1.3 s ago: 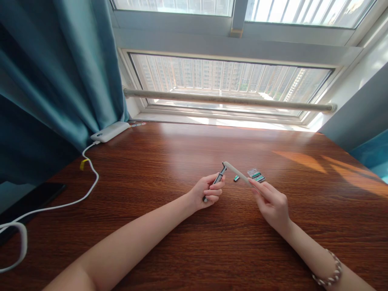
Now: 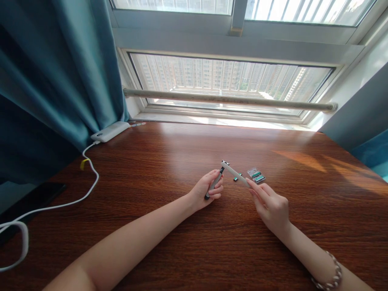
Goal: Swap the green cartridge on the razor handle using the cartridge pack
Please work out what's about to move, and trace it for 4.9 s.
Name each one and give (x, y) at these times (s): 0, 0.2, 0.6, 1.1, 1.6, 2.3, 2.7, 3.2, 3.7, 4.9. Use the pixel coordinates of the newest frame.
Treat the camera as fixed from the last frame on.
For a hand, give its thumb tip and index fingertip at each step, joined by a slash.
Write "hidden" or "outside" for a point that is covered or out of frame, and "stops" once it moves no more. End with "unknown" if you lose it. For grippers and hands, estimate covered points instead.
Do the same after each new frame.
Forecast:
silver and black razor handle: (216, 181) (217, 180) (216, 170) (213, 171) (211, 171) (215, 177) stops
white toothbrush: (242, 179) (250, 173) (244, 176) (243, 181) (243, 181) (254, 169) (261, 168) (263, 166) (251, 175) (241, 179)
green razor cartridge: (237, 178) (237, 178) (237, 178) (237, 178) (237, 178) (237, 178) (237, 178) (238, 176) (219, 175) (217, 179)
left hand: (219, 171)/(221, 179) (220, 172)/(221, 176) (219, 173)/(219, 170) (218, 173)/(217, 169) (216, 174)/(218, 170) (219, 179)/(218, 178) (230, 183)/(236, 171) (239, 184)/(241, 174) (223, 182)/(220, 171) (221, 187)/(216, 175)
right hand: (254, 192)/(248, 179) (259, 190)/(255, 176) (257, 193)/(251, 180) (258, 194)/(252, 182) (257, 193)/(251, 181) (261, 181)/(258, 176) (268, 178)/(264, 174) (271, 177)/(266, 172) (263, 186)/(257, 176) (253, 190)/(247, 180)

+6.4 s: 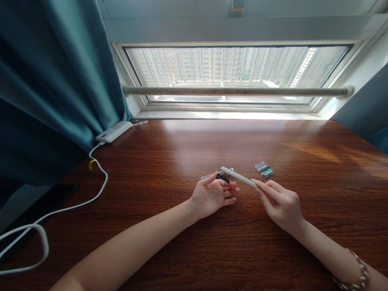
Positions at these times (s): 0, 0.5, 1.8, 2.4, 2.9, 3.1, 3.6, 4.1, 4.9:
white toothbrush: (247, 182) (247, 185) (252, 179) (249, 185) (253, 175) (255, 179) stops
green razor cartridge: (223, 178) (218, 176) (223, 178) (219, 175) (228, 182) (236, 192) (243, 201) (243, 205) (246, 210)
left hand: (217, 172)/(231, 185) (213, 171)/(229, 181) (217, 172)/(230, 183) (214, 170)/(229, 180) (223, 181)/(233, 183) (240, 200)/(239, 189) (247, 214)/(243, 194) (250, 221)/(243, 198) (251, 228)/(245, 203)
right hand: (261, 194)/(253, 182) (262, 196)/(253, 184) (264, 192)/(257, 180) (264, 195)/(256, 184) (263, 183)/(260, 177) (262, 185)/(260, 182) (251, 211)/(243, 193) (249, 216)/(243, 196) (252, 222)/(246, 201)

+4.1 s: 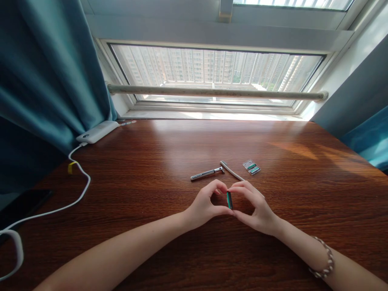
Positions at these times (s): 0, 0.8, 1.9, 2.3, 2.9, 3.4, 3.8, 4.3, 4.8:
green razor cartridge: (229, 200) (231, 205) (231, 200) (231, 200) (249, 161) (249, 162) (249, 162) (249, 162) (241, 169)
green razor cartridge: (252, 167) (252, 167) (252, 167) (252, 167) (252, 167) (252, 167) (252, 167) (253, 166) (246, 173)
green razor cartridge: (255, 171) (255, 171) (255, 171) (255, 171) (255, 171) (255, 171) (255, 171) (256, 170) (251, 178)
left hand: (235, 215)/(229, 195) (236, 222)/(231, 199) (235, 213)/(233, 194) (234, 214)/(233, 193) (230, 204)/(231, 194) (230, 205)/(232, 198) (231, 205)/(233, 198) (229, 203)/(234, 199) (247, 177)/(248, 163)
right hand: (235, 211)/(229, 192) (238, 216)/(232, 197) (236, 211)/(233, 195) (233, 211)/(232, 195) (247, 164)/(255, 161) (247, 165)/(254, 162) (247, 165)/(254, 159) (252, 172)/(263, 156) (250, 185)/(261, 164)

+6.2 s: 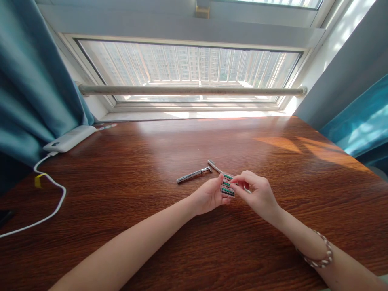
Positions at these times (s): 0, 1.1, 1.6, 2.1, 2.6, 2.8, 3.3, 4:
green razor cartridge: (228, 177) (225, 174) (228, 177) (228, 177) (229, 177) (229, 178) (228, 179) (242, 155)
clear plastic cartridge pack: (228, 185) (223, 182) (227, 185) (227, 186) (227, 186) (229, 188) (230, 187) (246, 160)
green razor cartridge: (228, 184) (241, 175) (238, 173) stops
green razor cartridge: (228, 192) (222, 188) (225, 192) (225, 194) (227, 192) (229, 182) (229, 185) (245, 159)
left hand: (223, 174)/(235, 183) (218, 169)/(236, 179) (223, 174)/(237, 182) (224, 174)/(236, 183) (224, 174)/(236, 185) (224, 175)/(237, 185) (226, 178)/(238, 182) (227, 179)/(233, 170)
right hand: (233, 185)/(232, 186) (243, 171)/(242, 172) (231, 190)/(226, 192) (229, 193)/(228, 193) (231, 191)/(232, 192) (234, 182)/(234, 184) (233, 182)/(233, 181) (244, 168)/(252, 153)

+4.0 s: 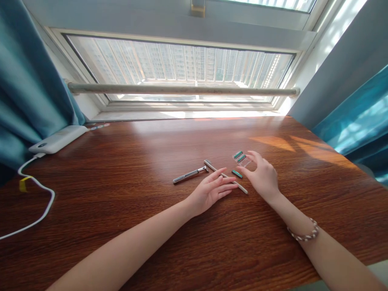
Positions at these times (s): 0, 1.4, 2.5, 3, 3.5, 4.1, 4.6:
silver and black razor handle: (190, 175) (194, 174) (215, 180) (225, 178) (220, 174) stops
green razor cartridge: (237, 174) (243, 177) (244, 178) (248, 174) (253, 170) (249, 171) (250, 171)
left hand: (223, 178)/(229, 169) (197, 174)/(199, 174) (228, 170)/(228, 175) (235, 167)/(237, 170) (233, 166)/(233, 172) (236, 169)/(232, 174) (235, 170)/(233, 175)
right hand: (240, 167)/(247, 153) (242, 183)/(234, 172) (236, 182)/(234, 170) (234, 180)/(234, 166) (234, 181)/(238, 165) (233, 183)/(237, 166) (233, 186)/(237, 165)

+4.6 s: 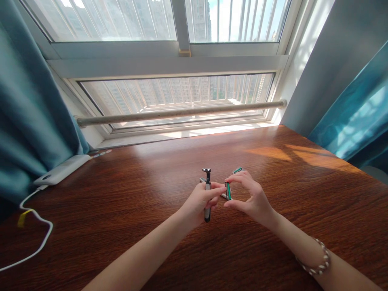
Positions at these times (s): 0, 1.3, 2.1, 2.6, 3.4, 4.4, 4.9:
silver and black razor handle: (207, 195) (215, 195) (216, 199) (216, 199) (212, 201) (215, 205) (214, 204)
green razor cartridge: (229, 191) (234, 185) (232, 186) (232, 184) (226, 189) stops
left hand: (226, 187)/(225, 193) (223, 195)/(227, 195) (226, 198)/(229, 191) (228, 196)/(231, 197) (221, 186)/(220, 181) (223, 188)/(232, 197) (223, 188)/(232, 199)
right hand: (225, 206)/(227, 183) (232, 200)/(233, 176) (235, 195)/(229, 177) (236, 195)/(229, 177) (224, 200)/(227, 181) (226, 202)/(225, 182) (226, 201)/(224, 183)

